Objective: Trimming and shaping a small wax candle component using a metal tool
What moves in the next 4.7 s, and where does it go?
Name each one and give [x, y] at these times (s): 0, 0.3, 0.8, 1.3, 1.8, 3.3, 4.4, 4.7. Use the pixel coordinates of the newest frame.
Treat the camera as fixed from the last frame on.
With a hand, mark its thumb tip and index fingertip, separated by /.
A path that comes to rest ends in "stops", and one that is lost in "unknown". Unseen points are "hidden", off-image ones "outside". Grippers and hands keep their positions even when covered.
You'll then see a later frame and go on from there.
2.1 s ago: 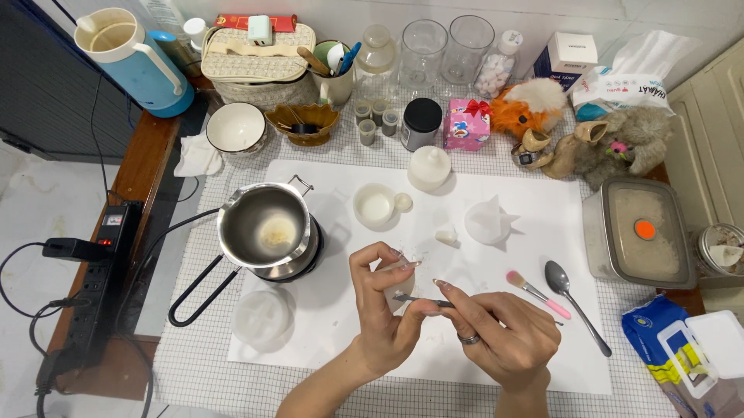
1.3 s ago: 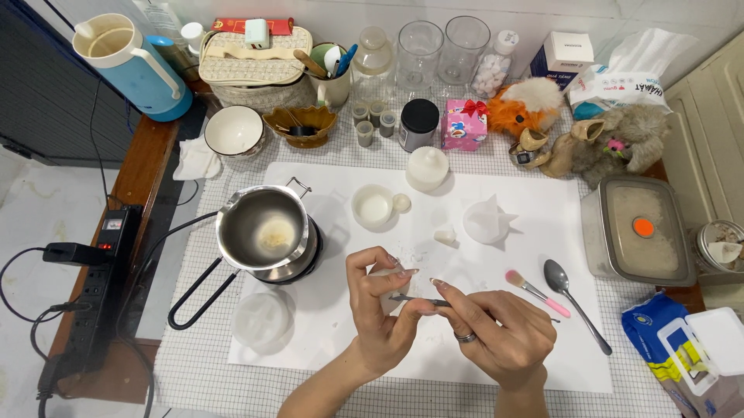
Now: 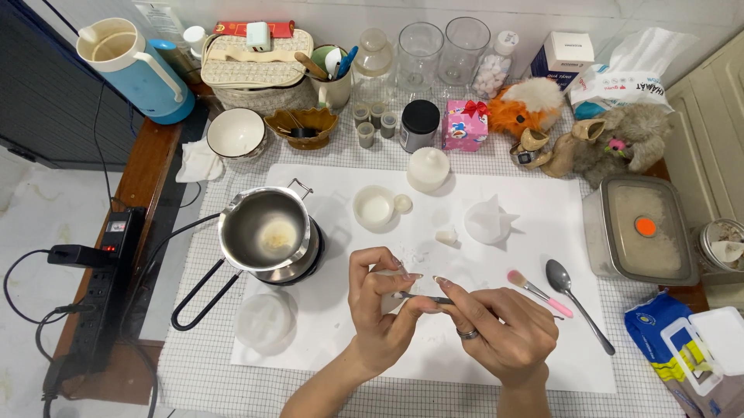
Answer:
thin metal carving tool: [442, 301] [442, 300] [443, 299] [443, 295] [463, 285] hidden hidden outside
left hand: [432, 297]/[410, 282] [432, 295]/[410, 280] [430, 296]/[411, 283] [426, 292]/[411, 284] [426, 275]/[436, 264] [210, 110]/[202, 95] unknown
right hand: [443, 305]/[445, 284] [443, 305]/[445, 281] [442, 301]/[445, 280] [444, 293]/[446, 277] [467, 286]/[473, 272] [431, 374]/[422, 382] outside outside

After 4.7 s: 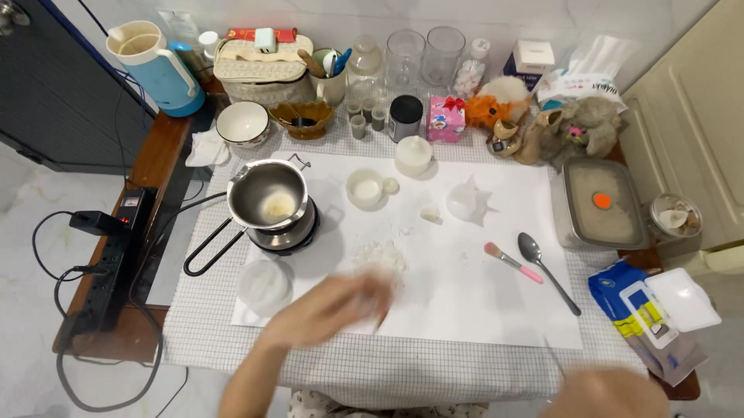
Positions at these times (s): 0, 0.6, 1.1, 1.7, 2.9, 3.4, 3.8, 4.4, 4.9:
white wax block: hidden [383, 199] [385, 215] [380, 221] [370, 205] [362, 195] hidden hidden hidden
thin metal carving tool: [556, 360] [430, 215] [415, 242] [410, 237] [418, 199] [411, 196] [442, 194] [448, 197] [443, 205]
left hand: [375, 303]/[379, 320] [407, 221]/[400, 173] [419, 240]/[403, 203] [405, 235]/[395, 207] [394, 185]/[408, 186] [387, 175]/[394, 189] [237, 90]/[229, 101] [232, 99]/[225, 100] [224, 102]/[220, 108]
right hand: [559, 347]/[535, 333] [434, 216]/[430, 206] [424, 243]/[420, 233] [418, 237]/[416, 225] [422, 202]/[426, 189] [419, 202]/[421, 191] [451, 196]/[450, 185] [458, 201]/[455, 189] [454, 212]/[449, 197]

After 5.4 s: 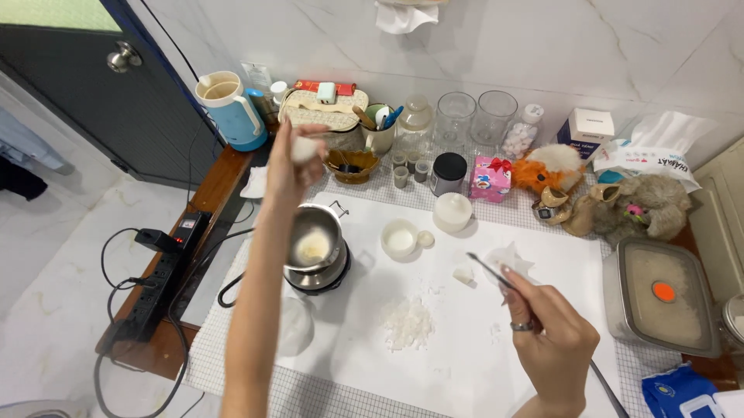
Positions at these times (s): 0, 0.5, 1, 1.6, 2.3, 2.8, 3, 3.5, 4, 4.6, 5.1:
white wax block: [303, 150] [412, 276] [435, 266] [421, 278] [407, 273] [409, 283] [405, 286] [395, 285] [391, 291] [390, 294] [393, 302]
thin metal carving tool: [498, 276] [595, 319] [533, 314] [505, 312] [469, 292] [459, 307] [456, 311] [446, 312] stops
left hand: [294, 122]/[325, 132] [396, 256]/[426, 263] [434, 280]/[450, 249] [443, 297]/[428, 259] [428, 282]/[429, 245] [435, 301]/[435, 261] [445, 323]/[432, 270] [433, 324]/[422, 269] [432, 324]/[406, 287] [433, 323]/[401, 289] [439, 312]/[407, 297]
right hand: [509, 290]/[508, 271] [617, 361]/[607, 308] [517, 315]/[495, 312] [506, 342]/[502, 302] [478, 293]/[477, 290] [465, 306]/[466, 304] [461, 308]/[463, 307] [452, 312]/[454, 305] [449, 311]/[450, 305] [445, 313]/[450, 303] [449, 308]/[451, 299]

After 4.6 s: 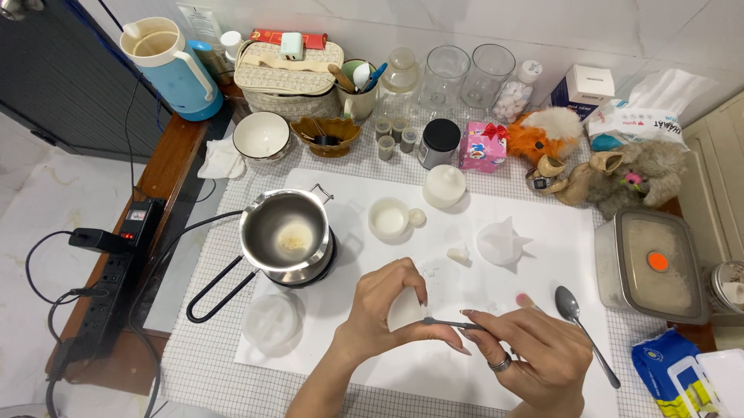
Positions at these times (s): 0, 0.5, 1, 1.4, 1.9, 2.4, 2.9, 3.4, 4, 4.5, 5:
white wax block: [405, 310] [408, 318] [409, 317] [411, 320] [417, 322] [410, 296] [415, 295] [417, 294] [413, 298] [415, 301] [413, 306]
thin metal carving tool: [466, 325] [469, 323] [467, 331] [470, 324] [472, 316] [486, 297] [476, 316] [473, 316] [467, 324] stops
left hand: [458, 343]/[417, 303] [463, 327]/[424, 312] [467, 352]/[424, 311] [468, 333]/[433, 316] [472, 316]/[443, 318] [463, 305]/[453, 270] [457, 334]/[442, 279] [466, 343]/[454, 278] [461, 353]/[445, 279] [465, 342]/[448, 284] [464, 346]/[446, 290]
right hand: [470, 327]/[473, 313] [474, 322]/[474, 308] [476, 326]/[474, 319] [475, 321]/[476, 310] [478, 309]/[479, 303] [487, 296]/[496, 288] [479, 313]/[484, 305] [476, 313]/[479, 306] [469, 320]/[472, 308] [474, 324]/[470, 307] [472, 328]/[470, 312]

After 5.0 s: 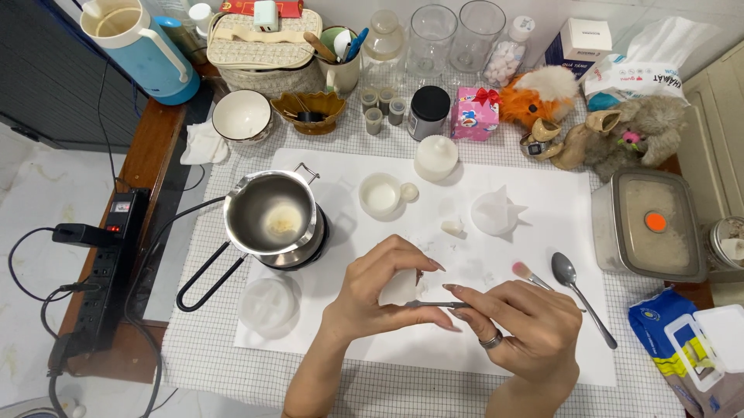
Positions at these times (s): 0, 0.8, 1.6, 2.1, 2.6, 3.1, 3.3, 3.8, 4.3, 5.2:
white wax block: [399, 287] [403, 291] [398, 301] [404, 283] [403, 292] [402, 297] [399, 298] [393, 297] [383, 274] [395, 281]
thin metal carving tool: [452, 304] [456, 301] [458, 291] [460, 302] [458, 300] [460, 295] [459, 293] [456, 281] [465, 268] [459, 301]
left hand: [453, 323]/[432, 268] [459, 311]/[439, 274] [454, 294]/[439, 282] [460, 321]/[441, 254] [460, 312]/[444, 267] [457, 300]/[442, 276] [453, 295]/[440, 280] [445, 276]/[433, 268] [439, 269]/[431, 250] [450, 327]/[431, 273]
right hand: [461, 305]/[459, 288] [463, 296]/[462, 286] [466, 296]/[466, 276] [470, 303]/[463, 288] [469, 297]/[466, 289] [468, 297]/[466, 279] [468, 292]/[465, 277] [455, 278]/[459, 266] [465, 266]/[474, 256] [466, 303]/[466, 288]

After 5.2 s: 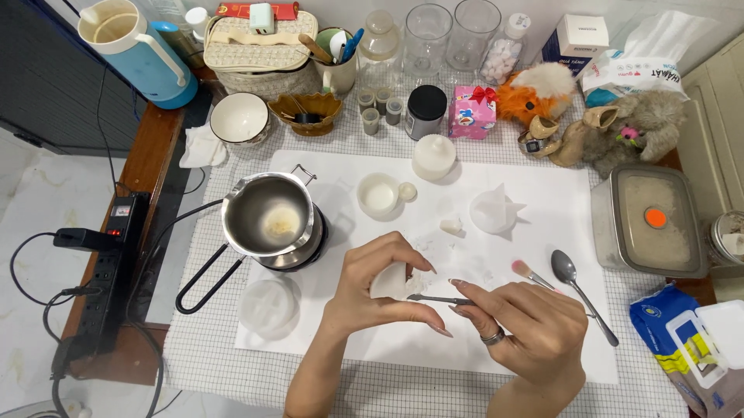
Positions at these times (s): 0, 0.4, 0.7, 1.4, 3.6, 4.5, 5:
white wax block: [389, 281] [392, 291] [395, 297] [386, 293] [385, 277] [398, 301] [391, 301]
thin metal carving tool: [455, 301] [450, 303] [453, 300] [449, 279] hidden [449, 307] [446, 300]
left hand: [445, 326]/[426, 273] [449, 315]/[428, 280] [450, 304]/[432, 285] [440, 273]/[425, 269] [440, 283]/[434, 262] [451, 318]/[433, 283] [448, 306]/[429, 283]
right hand: [461, 303]/[461, 287] [463, 299]/[456, 289] [462, 295]/[459, 286] [448, 277]/[450, 265] unknown

